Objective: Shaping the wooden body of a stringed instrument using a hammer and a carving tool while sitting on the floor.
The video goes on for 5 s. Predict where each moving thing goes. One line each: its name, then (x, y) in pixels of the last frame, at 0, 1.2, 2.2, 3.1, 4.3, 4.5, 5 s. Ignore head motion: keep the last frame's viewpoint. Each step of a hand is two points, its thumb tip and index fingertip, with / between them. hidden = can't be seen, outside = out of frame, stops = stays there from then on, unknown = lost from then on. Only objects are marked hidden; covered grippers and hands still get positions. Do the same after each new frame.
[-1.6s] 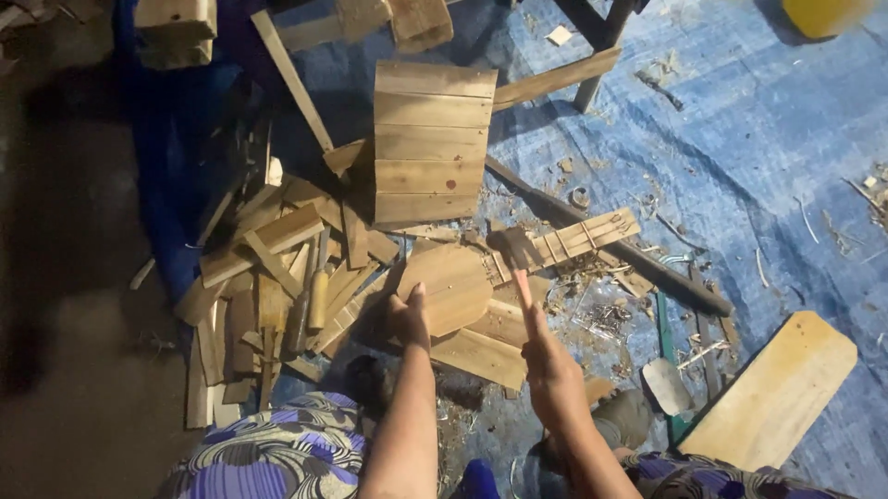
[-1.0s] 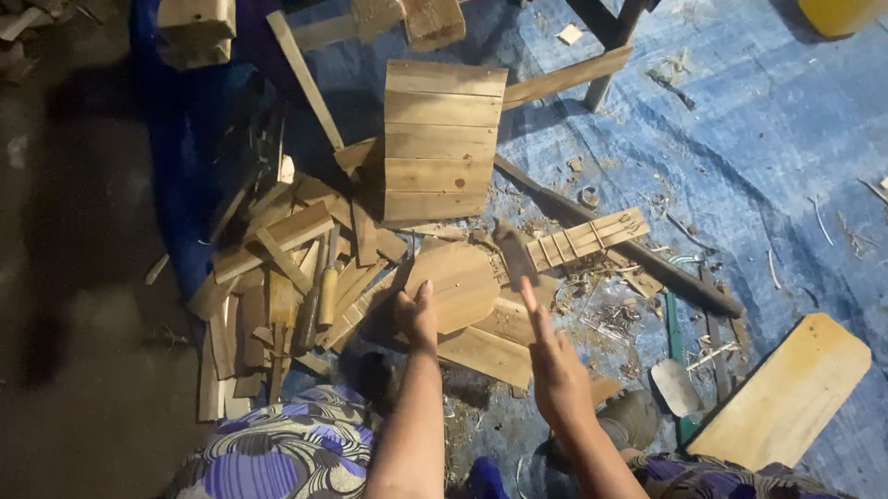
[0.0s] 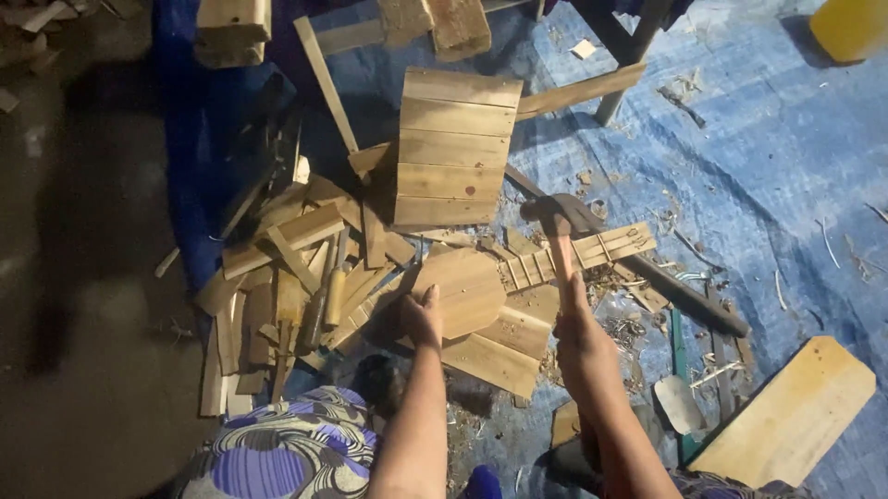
claw hammer with black grip: (569, 277) (550, 310) (567, 278) (626, 296) (502, 294) (516, 296) (534, 350)
right hand: (565, 331)/(574, 278) (556, 339)/(546, 297) (571, 307)/(558, 267) (607, 301)/(609, 287) (494, 303)/(491, 285) (496, 306)/(499, 293) (501, 351)/(508, 345)

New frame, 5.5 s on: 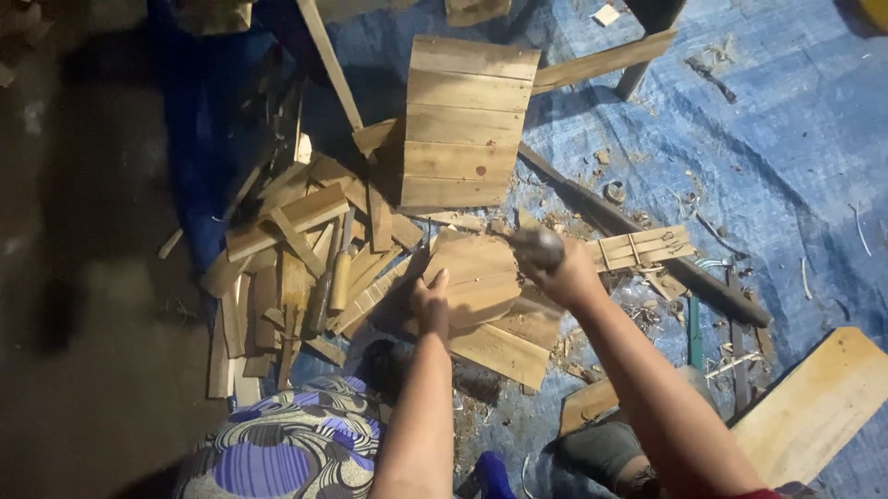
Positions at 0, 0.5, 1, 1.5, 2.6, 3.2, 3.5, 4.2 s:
claw hammer with black grip: (538, 252) (637, 309) (593, 395) (594, 339) (556, 333) (604, 443) (580, 434) (579, 432)
small wooden guitar with octagonal body: (519, 269) (521, 269) (522, 268) (523, 268) (521, 271) (512, 280) (501, 284) (517, 245)
left hand: (443, 269)/(424, 278) (449, 270)/(428, 279) (450, 269)/(440, 278) (451, 269)/(437, 280) (447, 273)/(436, 280) (560, 269)/(536, 240) (568, 302)/(571, 260) (588, 273)/(611, 232)
right hand: (523, 269)/(533, 246) (637, 277)/(614, 293) (623, 366)/(595, 375) (582, 367)/(589, 339) (553, 349)/(555, 295) (584, 452)/(597, 426) (561, 451)/(568, 428) (556, 445)/(566, 424)

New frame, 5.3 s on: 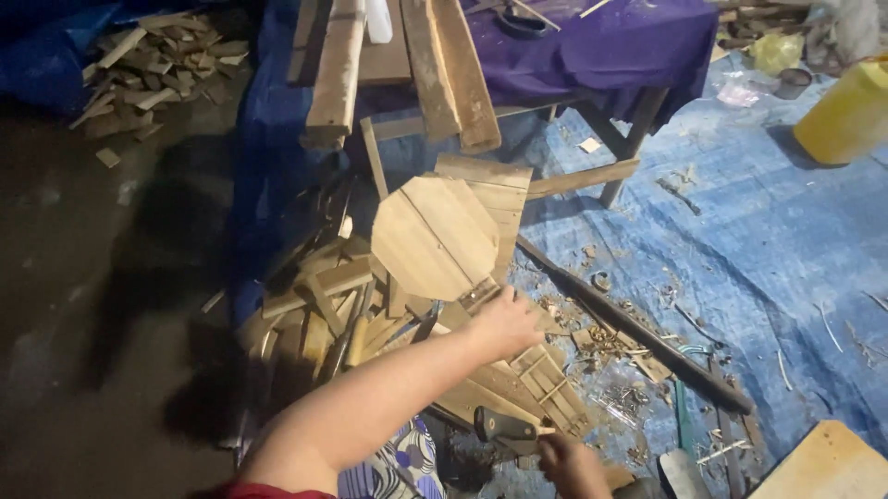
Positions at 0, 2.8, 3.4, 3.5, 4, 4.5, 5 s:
claw hammer with black grip: (527, 431) (502, 439) stops
small wooden guitar with octagonal body: (488, 305) (576, 211) stops
clear plastic bag of nails: (620, 396) (600, 407) (602, 397) stops
left hand: (514, 336)/(519, 332) outside/(469, 498) outside outside/(481, 498) outside outside/(481, 498) outside
right hand: (543, 447)/(543, 439) (639, 402)/(642, 389) (605, 425)/(602, 419) (615, 421)/(618, 409) (621, 411)/(612, 399) (634, 398)/(635, 396) (624, 414)/(617, 390)

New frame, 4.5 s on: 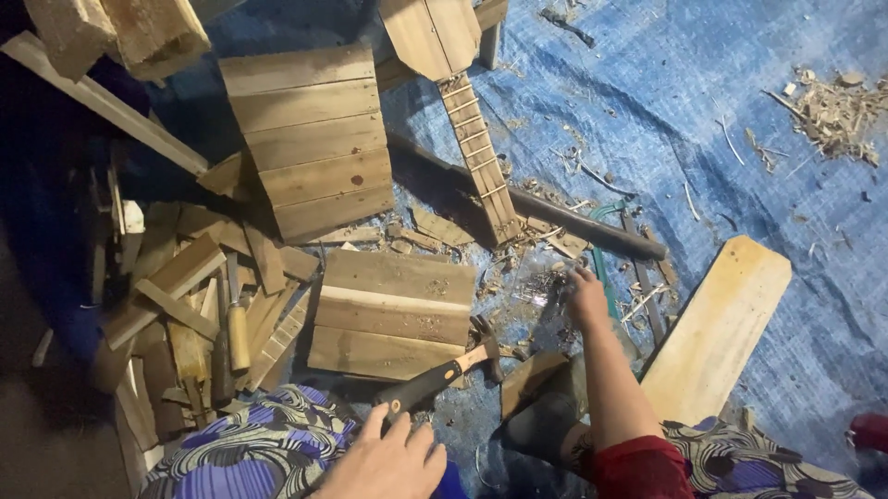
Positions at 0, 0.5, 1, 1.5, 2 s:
right hand: (572, 276)/(574, 271) (566, 292)/(556, 271) (596, 285)/(606, 252) (551, 294)/(568, 274) (540, 292)/(558, 277)

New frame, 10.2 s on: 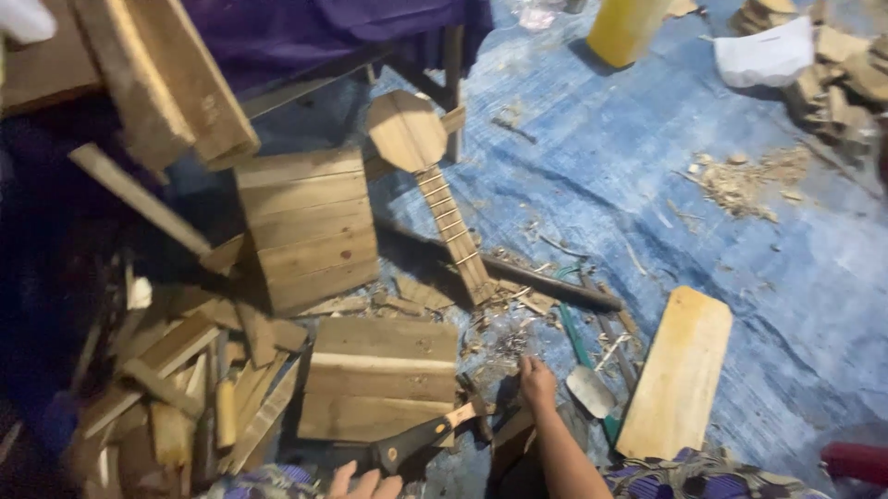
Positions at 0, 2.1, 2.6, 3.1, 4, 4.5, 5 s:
claw hammer with black grip: (430, 432) (430, 432) (430, 432) (430, 432) (424, 347) (647, 337) hidden
short slatted wooden panel with pale stripe: (380, 380) (380, 380) (357, 381) (318, 369) (308, 353) stops
thin flat wooden strip: hidden (425, 269) (451, 330) (388, 287) hidden hidden hidden
right hand: (523, 359)/(524, 360) (436, 294)/(441, 289) (441, 356)/(447, 357) (389, 313)/(393, 312) (432, 365)/(435, 357) (628, 343)/(625, 329) unknown

